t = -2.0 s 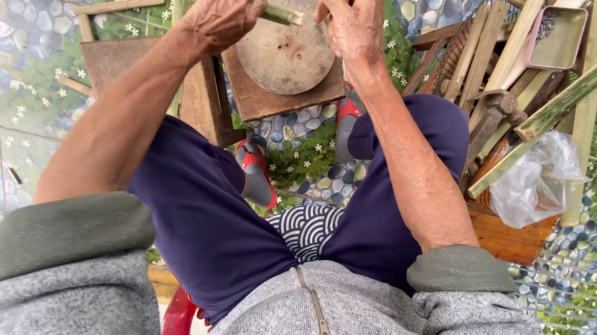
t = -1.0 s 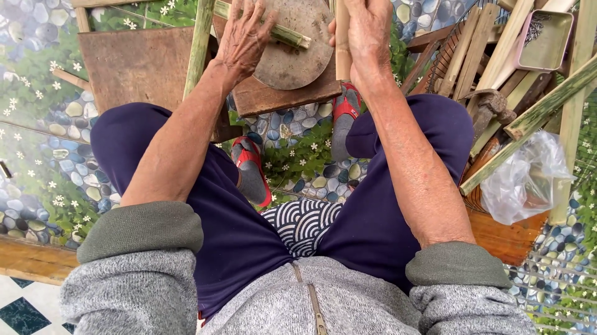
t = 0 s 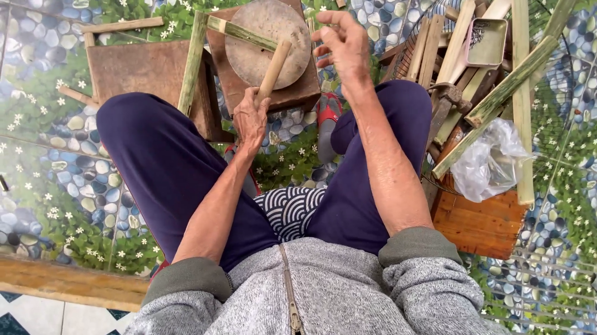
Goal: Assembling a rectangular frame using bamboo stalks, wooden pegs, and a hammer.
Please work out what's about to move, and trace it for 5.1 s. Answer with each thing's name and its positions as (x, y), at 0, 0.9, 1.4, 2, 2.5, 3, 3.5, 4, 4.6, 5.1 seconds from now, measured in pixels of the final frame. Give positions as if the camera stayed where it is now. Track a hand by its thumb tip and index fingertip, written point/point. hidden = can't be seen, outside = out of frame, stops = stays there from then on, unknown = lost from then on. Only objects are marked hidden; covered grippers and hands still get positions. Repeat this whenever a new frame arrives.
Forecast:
left hand: (266, 98)/(260, 91) (271, 103)/(269, 104) (263, 96)/(266, 103) (262, 96)/(265, 104) (264, 100)/(267, 103) (262, 101)/(264, 105) (263, 100)/(265, 106) (265, 98)/(267, 106) (266, 98)/(269, 106) (268, 101)/(271, 102)
right hand: (324, 31)/(319, 17) (320, 27)/(317, 11) (316, 33)/(310, 24) (247, 40)/(237, 24) (259, 32)/(241, 20) (318, 8)/(314, 7) (286, 41)/(258, 37) (270, 67)/(249, 47) (263, 69)/(253, 60) (455, 81)/(470, 67)

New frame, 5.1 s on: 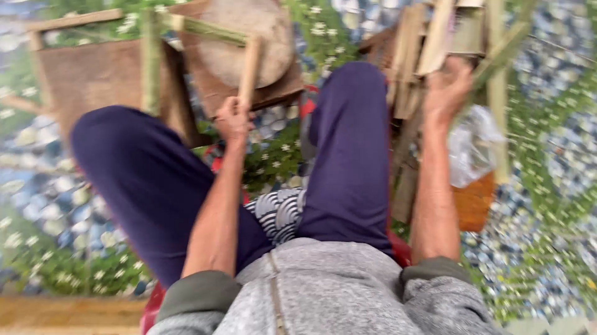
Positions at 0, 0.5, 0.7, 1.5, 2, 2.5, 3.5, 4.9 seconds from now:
tan bamboo stick: (246, 89) (242, 82) (241, 82) (239, 83) (239, 82) (239, 82) (237, 82) (209, 128)
claw hammer with wooden handle: (407, 140) (404, 140) (434, 138) (303, 92) (295, 94) (298, 94) (304, 90) (269, 145)
left hand: (242, 102)/(244, 103) (240, 101)/(243, 104) (239, 100)/(242, 106) (238, 103)/(239, 108) (237, 101)/(238, 108) (236, 100)/(237, 107) (234, 101)/(233, 106) (206, 124)/(207, 123)
right hand: (430, 73)/(444, 58) (411, 113)/(429, 111) (431, 102)/(440, 97) (293, 67)/(290, 53) (278, 73)/(276, 59) (280, 74)/(279, 59) (285, 68)/(285, 55) (255, 131)/(257, 128)

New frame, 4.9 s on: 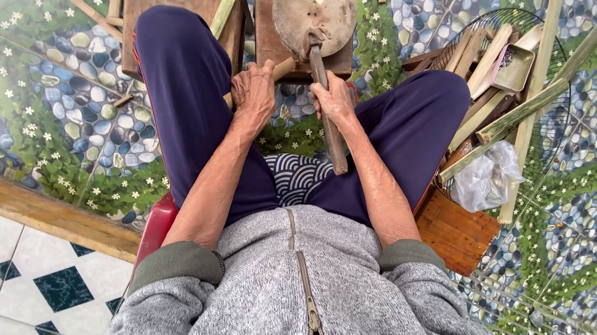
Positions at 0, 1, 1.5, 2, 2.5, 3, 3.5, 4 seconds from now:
tan bamboo stick: (268, 77) (268, 78) (267, 79) (267, 81) (266, 80) (291, 72) (306, 32) (305, 37)
claw hammer with wooden handle: (326, 100) (323, 99) (322, 98) (320, 102) (323, 94) (349, 78) (366, 66) (363, 66)
left hand: (267, 73)/(268, 72) (267, 83)/(271, 74) (268, 85)/(269, 72) (269, 75)/(268, 70) (268, 76)/(268, 71) (288, 86)/(284, 64) (301, 52)/(297, 37) (299, 58)/(297, 45)
right hand: (313, 88)/(315, 87) (311, 84)/(312, 80) (310, 84)/(312, 84) (309, 87)/(309, 83) (311, 82)/(308, 73) (339, 57)/(336, 49) (360, 41)/(357, 25) (357, 42)/(354, 25)

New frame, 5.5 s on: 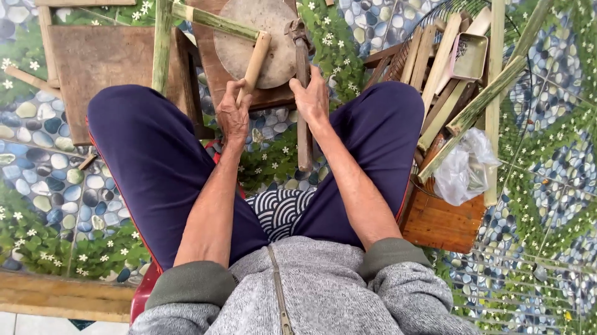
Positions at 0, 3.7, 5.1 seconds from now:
claw hammer with wooden handle: (303, 95) (281, 57) (294, 83)

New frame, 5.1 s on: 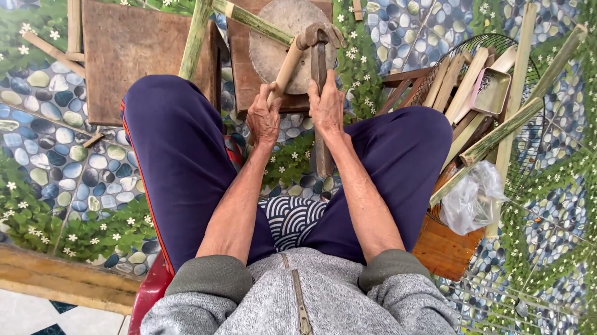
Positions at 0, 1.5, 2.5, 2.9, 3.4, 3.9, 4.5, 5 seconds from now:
claw hammer with wooden handle: (321, 98) (320, 89) (321, 91) (322, 85) (321, 104) (319, 112) stops
right hand: (313, 81)/(324, 73) (310, 75)/(317, 67) (308, 76)/(318, 66) (310, 72)/(320, 63) (311, 86)/(325, 80) (314, 96)/(316, 96) (314, 89)/(327, 83) (318, 91)/(323, 93)

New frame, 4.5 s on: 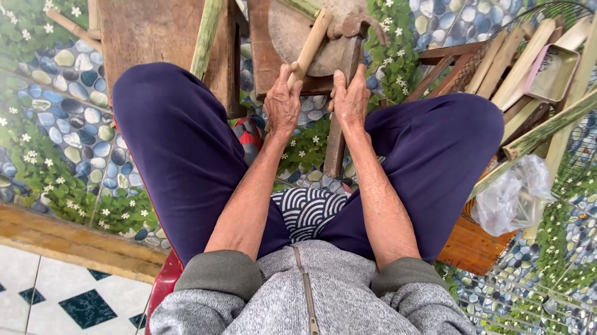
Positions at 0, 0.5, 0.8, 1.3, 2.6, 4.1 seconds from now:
claw hammer with wooden handle: (343, 95) (347, 96) (348, 71) (346, 55) (336, 58) (336, 58)
long green bamboo stalk with joined arm: (552, 125) (552, 125) (552, 125) (552, 125) (569, 131) (535, 77)
right hand: (339, 71)/(354, 63) (344, 73)/(349, 75) (342, 51)/(363, 40) (328, 60)/(339, 40) (510, 150)/(525, 150) (483, 119)/(491, 114)

